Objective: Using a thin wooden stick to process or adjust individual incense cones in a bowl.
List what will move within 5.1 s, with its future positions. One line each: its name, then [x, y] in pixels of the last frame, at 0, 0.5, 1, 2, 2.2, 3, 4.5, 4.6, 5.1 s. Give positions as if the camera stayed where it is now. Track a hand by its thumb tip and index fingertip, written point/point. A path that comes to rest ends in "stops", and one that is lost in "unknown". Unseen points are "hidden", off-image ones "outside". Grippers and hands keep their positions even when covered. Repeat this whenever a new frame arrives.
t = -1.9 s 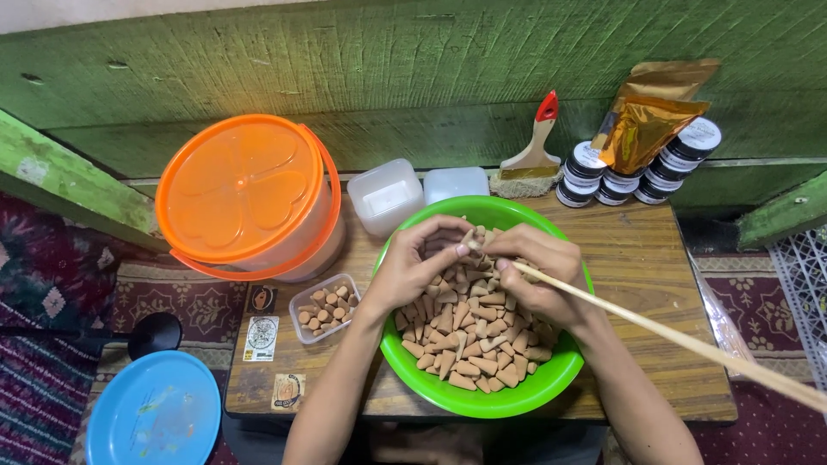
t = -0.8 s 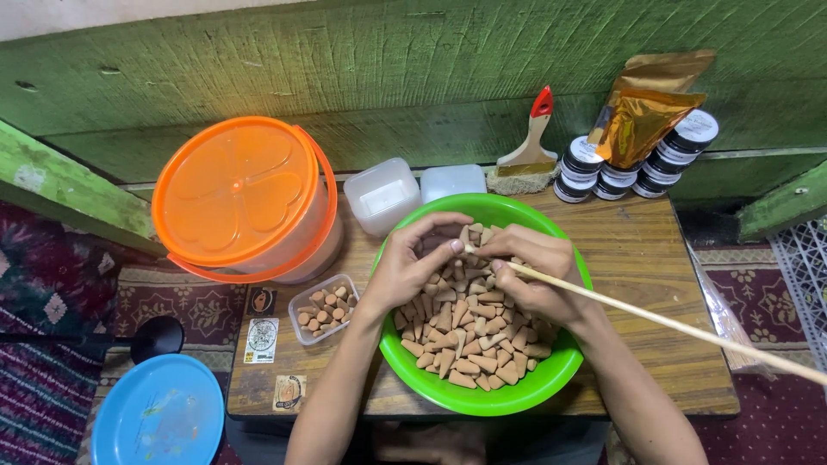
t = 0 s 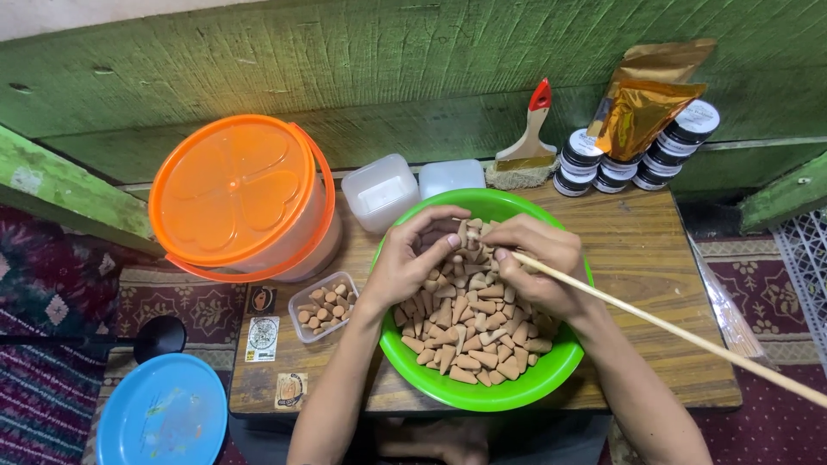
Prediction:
long thin wooden-handled brush: [653, 322] [647, 309] [651, 337] [644, 337] [647, 318] [645, 313] [644, 317] stops

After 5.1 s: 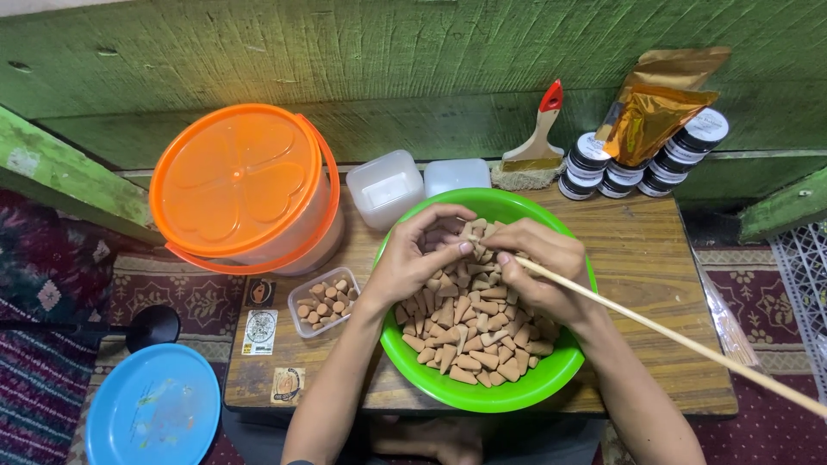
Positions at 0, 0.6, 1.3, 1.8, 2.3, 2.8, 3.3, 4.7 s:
long thin wooden-handled brush: [654, 327] [652, 318] [657, 333] [655, 330] [653, 321] [648, 331] [649, 329] [641, 342]
left hand: [470, 247]/[472, 211] [464, 239]/[473, 208] [467, 243]/[475, 213] [464, 236]/[473, 210] [465, 239]/[474, 210] [463, 243]/[469, 214] [457, 235]/[468, 208] [449, 229]/[449, 208]

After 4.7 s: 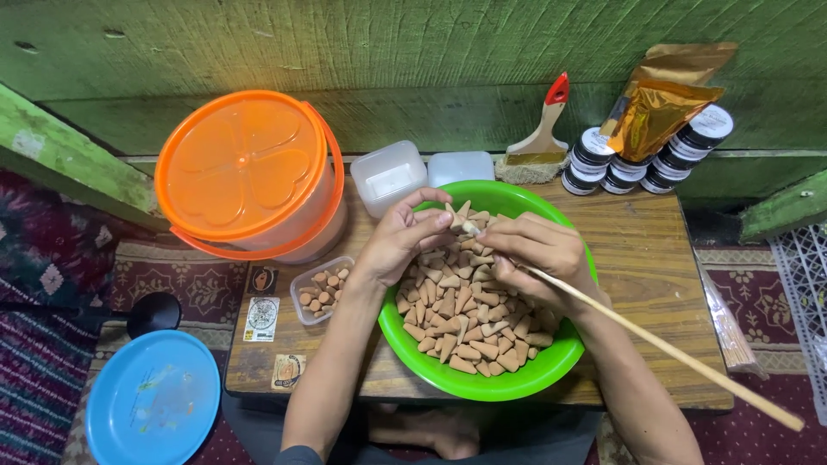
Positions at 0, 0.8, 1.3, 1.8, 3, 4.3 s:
long thin wooden-handled brush: [633, 328] [628, 313] [622, 307] [606, 295] [614, 288] [615, 252]
tan incense cone: [457, 221] [451, 213] [441, 221] [330, 273] hidden [324, 280]
left hand: [449, 218]/[450, 198] [442, 212]/[440, 195] [431, 226]/[427, 204] [316, 291]/[317, 274] [357, 275]/[355, 262] [456, 229]/[461, 203]
right hand: [494, 249]/[482, 246] [486, 254]/[472, 249] [481, 250]/[466, 245] [490, 242]/[472, 226] [492, 231]/[481, 212] [518, 214]/[514, 199]

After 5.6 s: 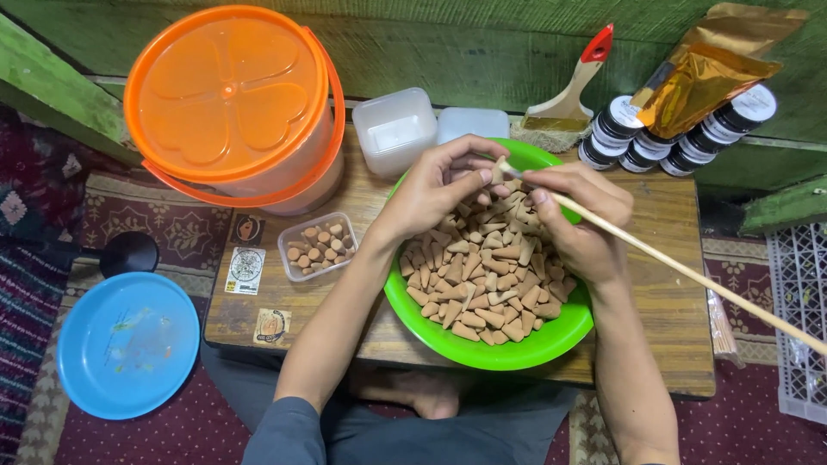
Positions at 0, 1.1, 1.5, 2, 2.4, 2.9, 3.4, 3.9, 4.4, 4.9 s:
long thin wooden-handled brush: [667, 260] [643, 252] [641, 249] [639, 241] [636, 237] [639, 239] [646, 247] [647, 248] [649, 259] [641, 253]
right hand: [532, 184]/[521, 177] [531, 196]/[527, 185] [545, 191]/[542, 176] [536, 188]/[530, 180] [528, 202]/[521, 189] [532, 190]/[521, 190] [536, 193]/[528, 184] [542, 187]/[534, 179] [541, 180]/[530, 174] [537, 186]/[520, 179]

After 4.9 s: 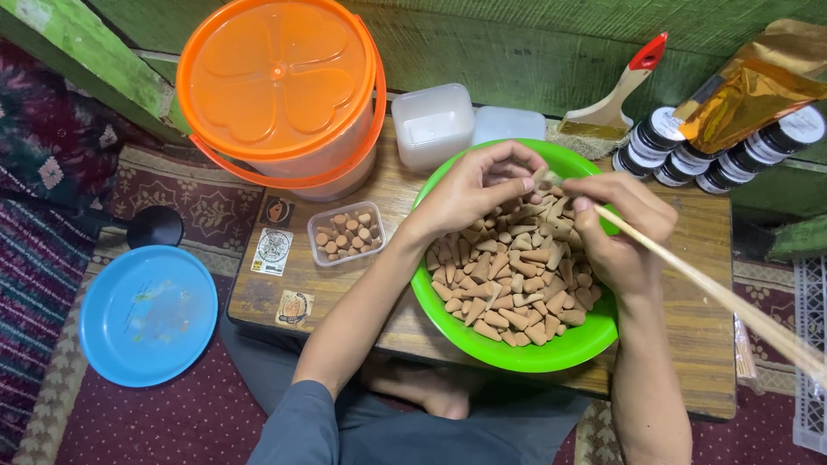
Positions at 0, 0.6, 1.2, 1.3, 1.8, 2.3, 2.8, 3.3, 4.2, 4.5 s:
long thin wooden-handled brush: [687, 271] [700, 285] [701, 284] [700, 263] [704, 274] [705, 272] [706, 284] [704, 283] [707, 296] [720, 309]
right hand: [581, 193]/[562, 185] [589, 189]/[573, 180] [579, 194]/[563, 189] [570, 206]/[557, 207] [562, 210]/[550, 207] [567, 208]/[554, 205] [565, 205]/[551, 202] [566, 209]/[552, 205] [577, 201]/[560, 194] [596, 193]/[579, 187]

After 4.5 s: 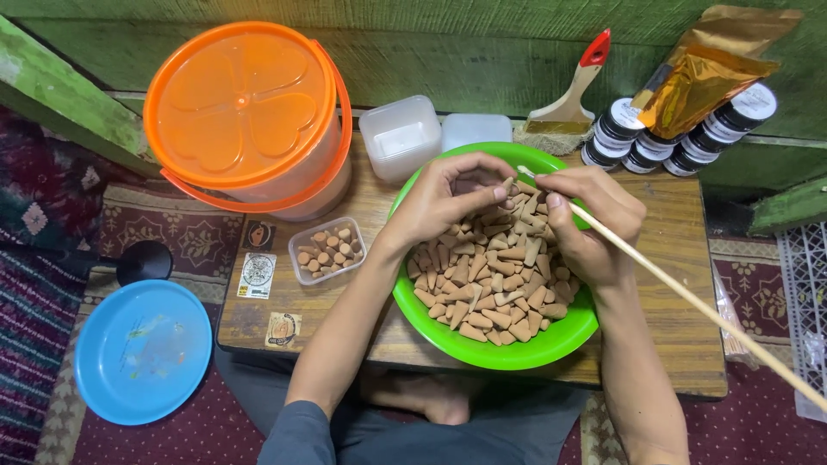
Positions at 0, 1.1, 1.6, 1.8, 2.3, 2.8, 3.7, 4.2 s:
long thin wooden-handled brush: [676, 285] [682, 289] [680, 289] [676, 267] [677, 271] [681, 294] stops
left hand: [502, 192]/[513, 169] [501, 182]/[512, 167] [494, 179]/[509, 161] [489, 176]/[505, 161] [497, 183]/[506, 162] [493, 177]/[507, 155] [501, 187]/[515, 168] [493, 181]/[514, 166]
right hand: [551, 187]/[534, 183] [550, 190]/[533, 182] [543, 194]/[526, 188] [528, 204]/[515, 203] [529, 198]/[517, 197] [530, 196]/[517, 187] [549, 193]/[528, 185] [541, 196]/[524, 188]

